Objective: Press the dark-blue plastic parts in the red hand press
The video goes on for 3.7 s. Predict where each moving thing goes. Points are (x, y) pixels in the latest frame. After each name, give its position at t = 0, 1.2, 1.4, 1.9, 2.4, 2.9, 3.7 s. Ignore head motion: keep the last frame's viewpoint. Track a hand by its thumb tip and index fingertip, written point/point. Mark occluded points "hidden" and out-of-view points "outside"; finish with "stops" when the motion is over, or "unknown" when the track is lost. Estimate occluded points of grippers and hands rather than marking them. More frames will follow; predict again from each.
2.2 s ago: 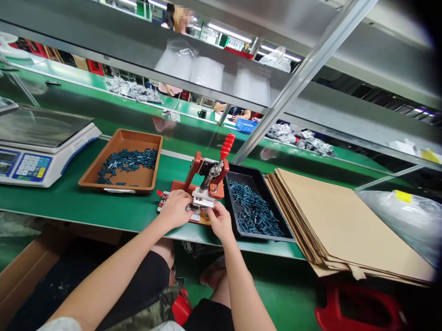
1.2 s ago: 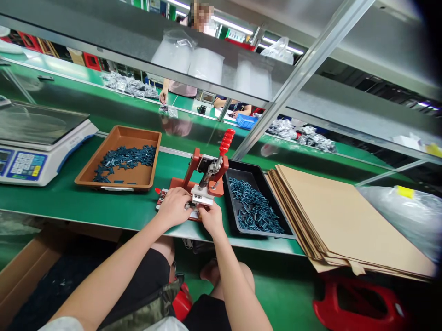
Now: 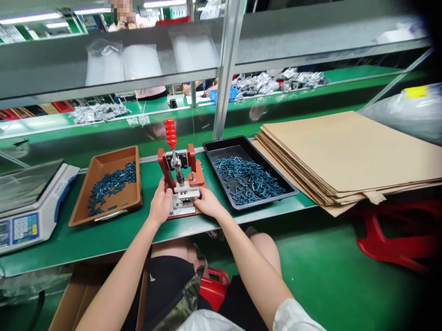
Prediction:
left hand: (170, 186)/(168, 174) (186, 146)/(159, 107) (167, 179)/(153, 159) (148, 191)/(158, 189) (161, 263)/(170, 252) (108, 299)/(110, 286) (124, 178)/(116, 173)
right hand: (193, 197)/(188, 192) (188, 202)/(185, 193) (190, 201)/(184, 193) (189, 198)/(183, 191) (173, 253)/(168, 257) (207, 232)/(203, 226) (230, 164)/(236, 159)

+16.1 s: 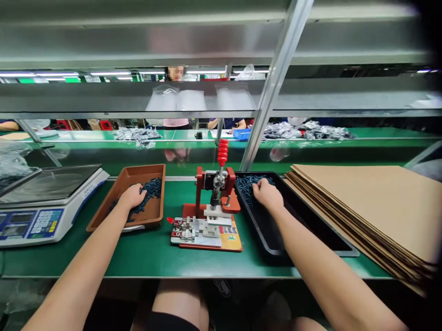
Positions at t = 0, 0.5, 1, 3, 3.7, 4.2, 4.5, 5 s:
left hand: (145, 192)/(142, 191) (147, 189)/(142, 192) (146, 187)/(141, 194) (136, 184)/(140, 185) (137, 191)/(141, 186) (139, 192)/(143, 190) (141, 188)/(143, 186) unknown
right hand: (252, 187)/(256, 188) (252, 190)/(253, 189) (254, 188)/(252, 184) (255, 186)/(253, 184) (257, 183)/(253, 182) (256, 182)/(252, 180) (255, 179)/(255, 185) (254, 181)/(254, 189)

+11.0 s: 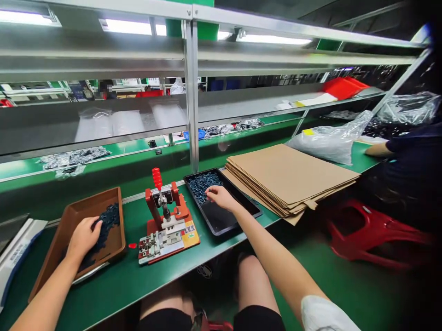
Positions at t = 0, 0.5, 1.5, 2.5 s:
small dark-blue plastic part: hidden (104, 228) (164, 233) (166, 234)
thin dark-blue plastic pin: hidden (207, 219) (190, 238) (192, 237)
left hand: (101, 223)/(100, 221) (101, 231)/(105, 229) (168, 238)/(170, 237) (167, 237)/(170, 234)
right hand: (206, 194)/(205, 195) (205, 217)/(202, 220) (191, 239)/(187, 242) (190, 238)/(189, 238)

